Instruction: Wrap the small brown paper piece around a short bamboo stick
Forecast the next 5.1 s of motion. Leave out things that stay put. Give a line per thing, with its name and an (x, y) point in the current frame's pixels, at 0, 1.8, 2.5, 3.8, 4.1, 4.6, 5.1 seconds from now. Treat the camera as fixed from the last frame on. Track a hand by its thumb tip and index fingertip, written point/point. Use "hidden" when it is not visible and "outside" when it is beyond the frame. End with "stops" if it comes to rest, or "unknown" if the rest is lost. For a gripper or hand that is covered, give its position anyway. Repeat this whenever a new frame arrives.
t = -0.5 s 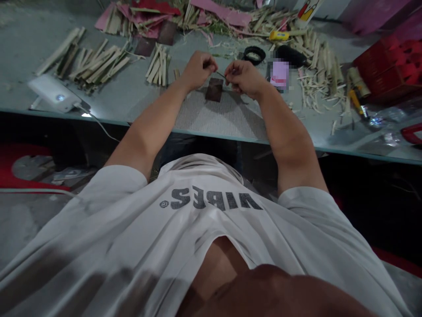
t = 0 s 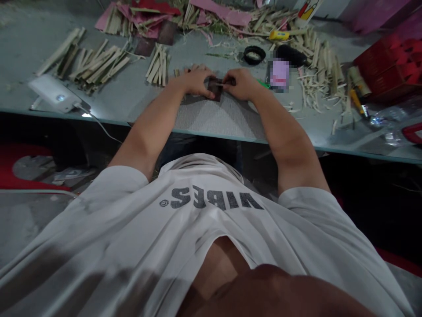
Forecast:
small brown paper piece: (214, 90) (215, 80) (207, 87) (209, 84) (215, 87) stops
short thin bamboo stick: (222, 85) (222, 76) (220, 82) (217, 82) (219, 83) (218, 86) (219, 88)
left hand: (211, 100)/(216, 79) (208, 82)/(218, 62) (204, 86)/(205, 75) (204, 92)/(210, 80) (210, 91)/(209, 77) (210, 94)/(211, 85) (212, 98)/(217, 84)
right hand: (216, 89)/(223, 88) (215, 77)/(223, 83) (213, 84)/(219, 82) (218, 86)/(217, 83) (210, 85)/(218, 84) (228, 90)/(220, 89) (220, 90)/(220, 90)

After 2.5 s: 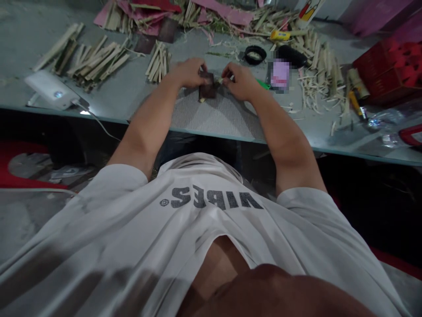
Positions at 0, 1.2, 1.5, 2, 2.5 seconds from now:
left hand: (204, 84)/(206, 74) (205, 91)/(210, 79) (210, 90)/(210, 76) (210, 93)/(211, 84) (213, 97)/(218, 83)
right hand: (214, 83)/(220, 81) (218, 85)/(218, 81) (210, 84)/(218, 83) (228, 90)/(220, 88) (220, 89)/(220, 89)

